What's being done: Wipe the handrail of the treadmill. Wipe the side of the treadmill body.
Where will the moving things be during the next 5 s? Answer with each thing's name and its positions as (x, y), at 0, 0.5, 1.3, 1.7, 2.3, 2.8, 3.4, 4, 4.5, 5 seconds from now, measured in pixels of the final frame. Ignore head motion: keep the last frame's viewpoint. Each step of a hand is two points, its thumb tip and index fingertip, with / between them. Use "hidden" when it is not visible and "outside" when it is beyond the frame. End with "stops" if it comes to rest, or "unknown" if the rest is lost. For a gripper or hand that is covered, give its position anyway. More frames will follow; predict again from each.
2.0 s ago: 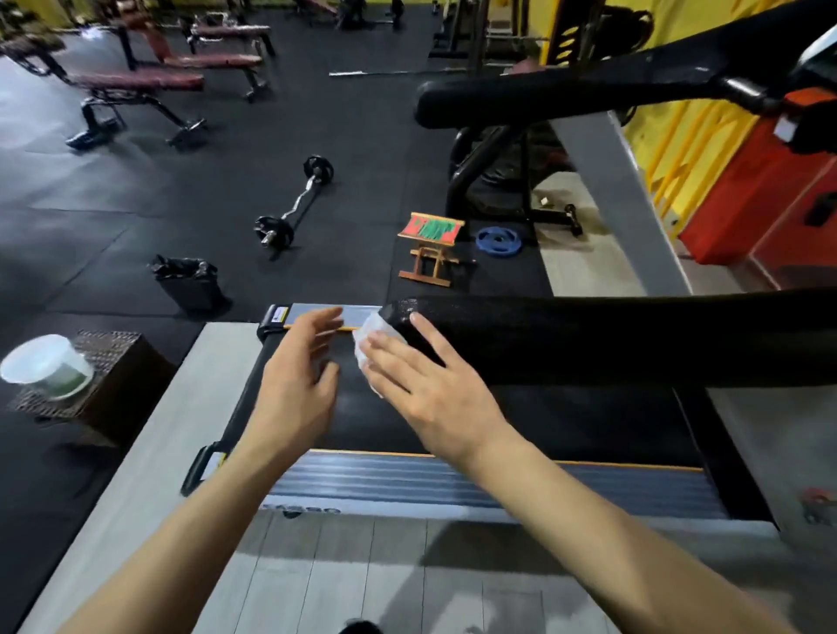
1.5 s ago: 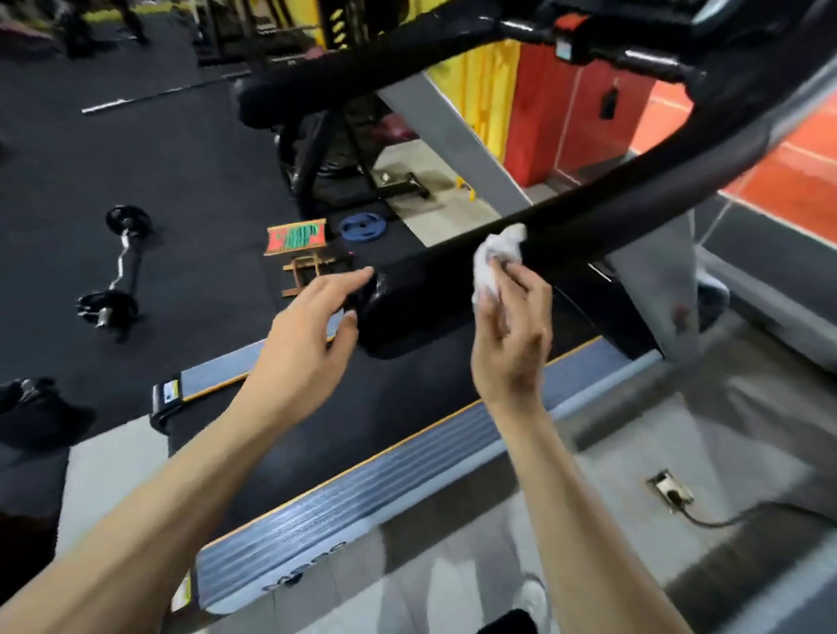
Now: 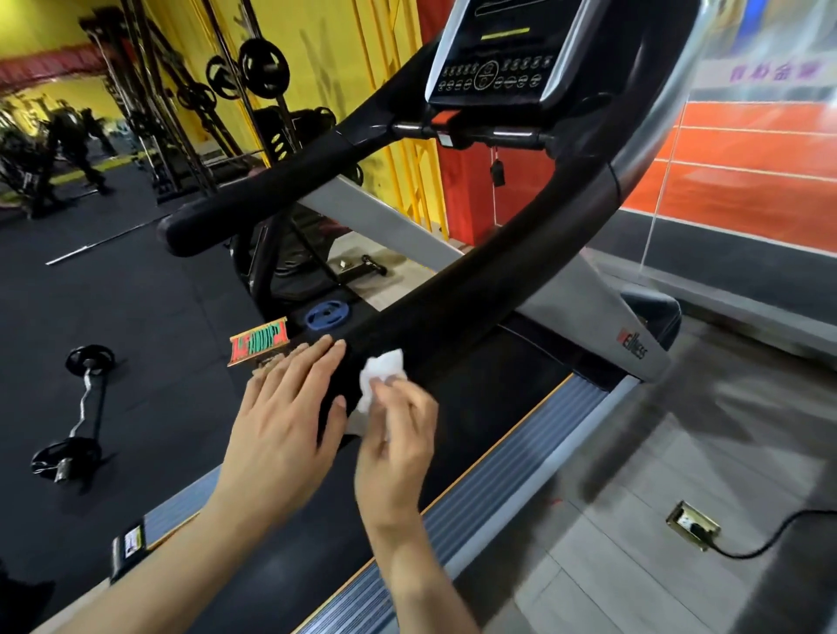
white cleaning wipe: (378, 379) (543, 207) (529, 256) (523, 282) (608, 198) (598, 194) (600, 171) (614, 248) (611, 286) (597, 290)
left hand: (336, 399)/(335, 348) (404, 356)/(396, 304) (399, 358)/(393, 307) (412, 353)/(396, 307) (527, 287)/(510, 245) (578, 224)/(557, 192) (560, 238)/(559, 196) (514, 318)/(529, 267) (532, 316)/(548, 267) (526, 314)/(549, 268)
right hand: (381, 395)/(377, 375) (555, 229)/(546, 210) (384, 425)/(389, 388) (525, 302)/(521, 282) (612, 216)/(606, 203) (608, 203)/(601, 192) (619, 182)/(603, 176) (608, 265)/(617, 244) (599, 296)/(614, 280) (579, 305)/(595, 293)

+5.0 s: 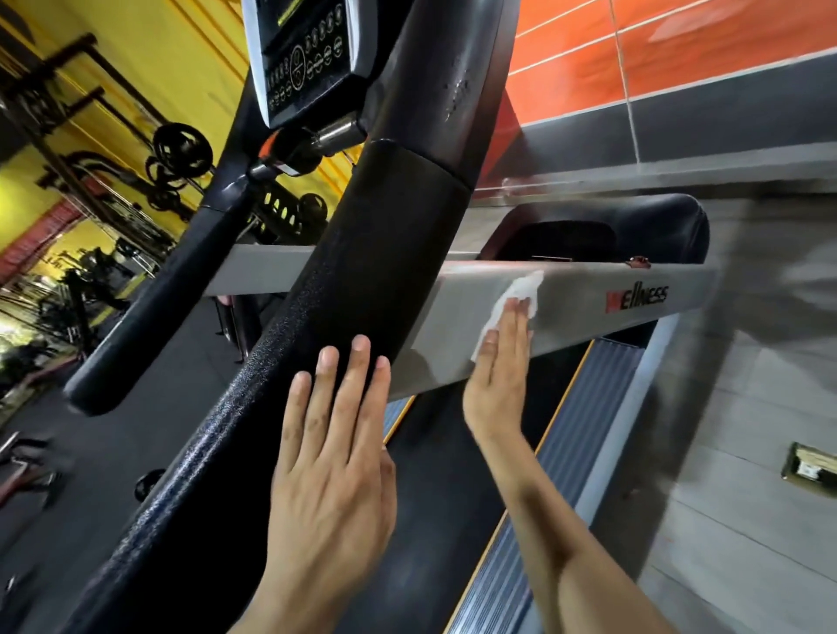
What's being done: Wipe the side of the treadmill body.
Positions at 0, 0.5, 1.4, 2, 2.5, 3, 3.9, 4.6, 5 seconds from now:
white cleaning wipe: (515, 301) (487, 276) (567, 291) (557, 295) (592, 305) (599, 316) (564, 263) (619, 270) (589, 279)
left hand: (365, 441)/(368, 356) (417, 440)/(425, 364) (489, 370)/(489, 317) (497, 356)/(494, 307) (500, 341)/(496, 301) (502, 340)/(492, 298) (570, 310)/(559, 273) (574, 288)/(570, 259) (569, 290)/(565, 262)
right hand: (496, 335)/(517, 303) (472, 321)/(486, 278) (557, 322)/(566, 295) (546, 320)/(556, 285) (584, 320)/(596, 290) (584, 328)/(597, 301) (573, 276)/(562, 257) (631, 268)/(610, 257) (594, 310)/(586, 284)

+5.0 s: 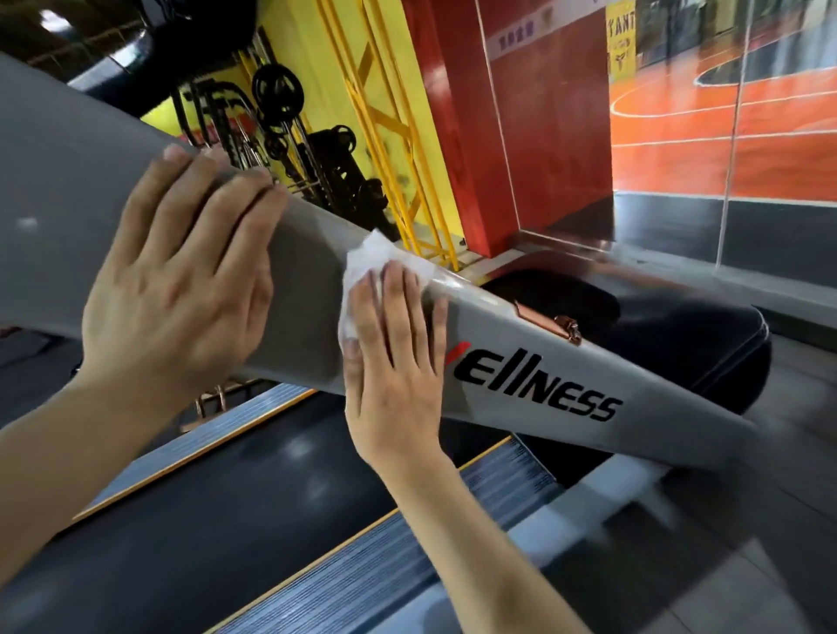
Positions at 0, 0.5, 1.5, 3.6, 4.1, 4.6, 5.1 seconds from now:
white cleaning wipe: (375, 272) (348, 282) (484, 318) hidden (536, 400) (556, 388) (599, 392)
left hand: (248, 239)/(257, 172) (303, 237)/(315, 184) (441, 305)/(458, 257) unknown
right hand: (358, 335)/(369, 280) (307, 358)/(322, 296) (455, 377)/(474, 331) unknown

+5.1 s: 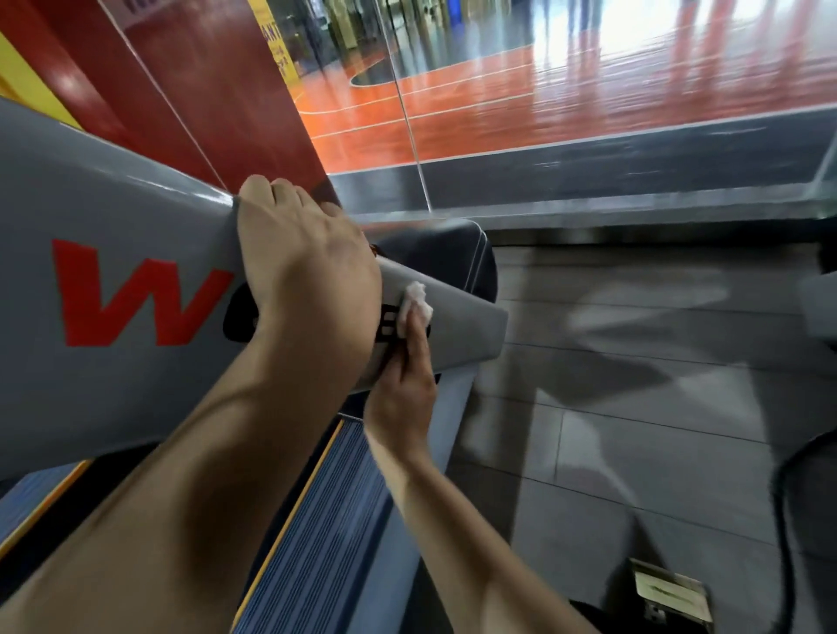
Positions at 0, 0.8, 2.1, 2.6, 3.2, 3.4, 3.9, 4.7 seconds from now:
white cleaning wipe: (415, 305) (370, 244) (452, 315) (448, 318) (457, 293) (459, 286) (449, 284) (488, 296)
left hand: (342, 234)/(313, 231) (340, 219)/(315, 238) (411, 270)/(400, 268) (412, 276)/(400, 272) (431, 279)/(414, 272) (435, 283)/(411, 274) (445, 284)/(420, 284) (471, 304)/(462, 298)
right hand: (402, 344)/(416, 298) (398, 278)/(376, 249) (444, 362)/(452, 325) (436, 357)/(445, 327) (444, 296)/(434, 278) (479, 295)/(460, 286) (471, 296)/(454, 284) (500, 315)/(490, 300)

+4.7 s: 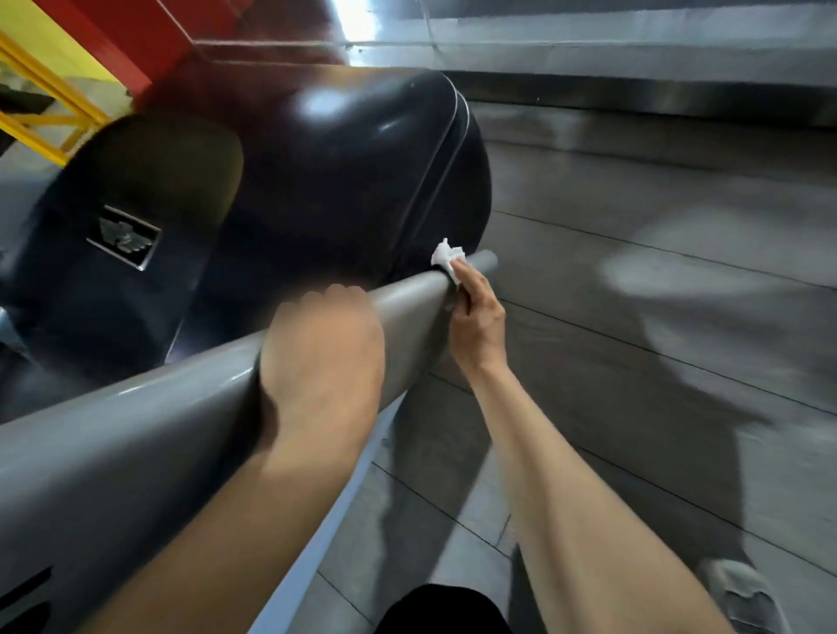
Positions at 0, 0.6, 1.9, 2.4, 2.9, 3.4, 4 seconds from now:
white cleaning wipe: (447, 258) (478, 283) hidden (341, 334) (395, 368) (478, 317) (247, 393)
left hand: (362, 328)/(346, 312) (369, 344)/(335, 302) (353, 308)/(349, 290) (255, 389)/(278, 325) (238, 383)/(251, 349) (238, 362)/(243, 338) (109, 378)/(121, 346)
right hand: (463, 296)/(451, 264) (463, 329)/(474, 298) (310, 420)/(331, 366) (323, 420)/(342, 362) (360, 407)/(386, 368) (461, 305)/(447, 312) (201, 549)/(248, 433)

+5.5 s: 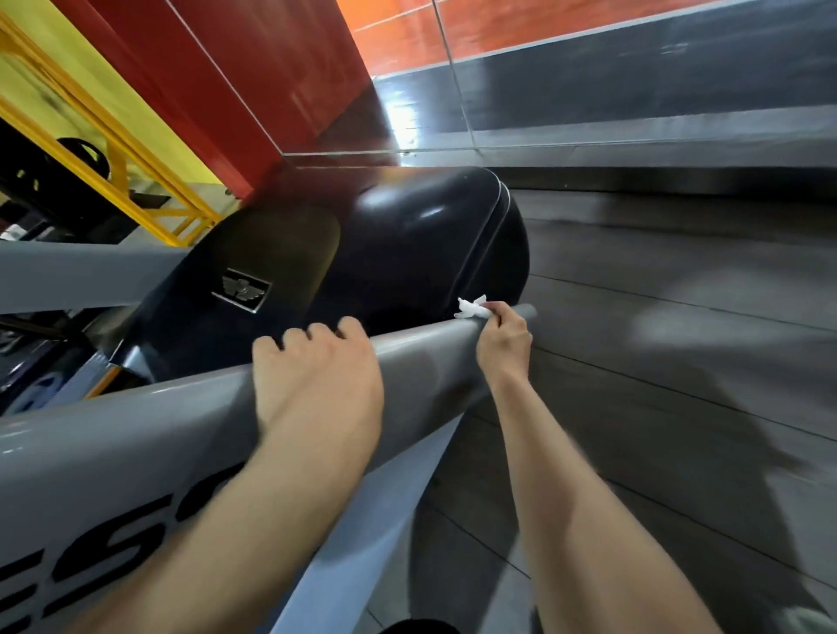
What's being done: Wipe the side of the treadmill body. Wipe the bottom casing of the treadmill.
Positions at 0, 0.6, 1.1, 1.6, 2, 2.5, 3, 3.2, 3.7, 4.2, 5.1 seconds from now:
white cleaning wipe: (473, 309) (503, 311) (570, 312) outside outside outside outside outside outside outside (177, 306)
left hand: (340, 357)/(340, 338) (434, 348)/(425, 319) (440, 358)/(457, 322) (444, 168)/(461, 140) unknown
right hand: (501, 314)/(480, 305) (514, 328)/(499, 312) (588, 306)/(557, 299) outside outside outside outside outside outside outside (167, 299)/(166, 310)

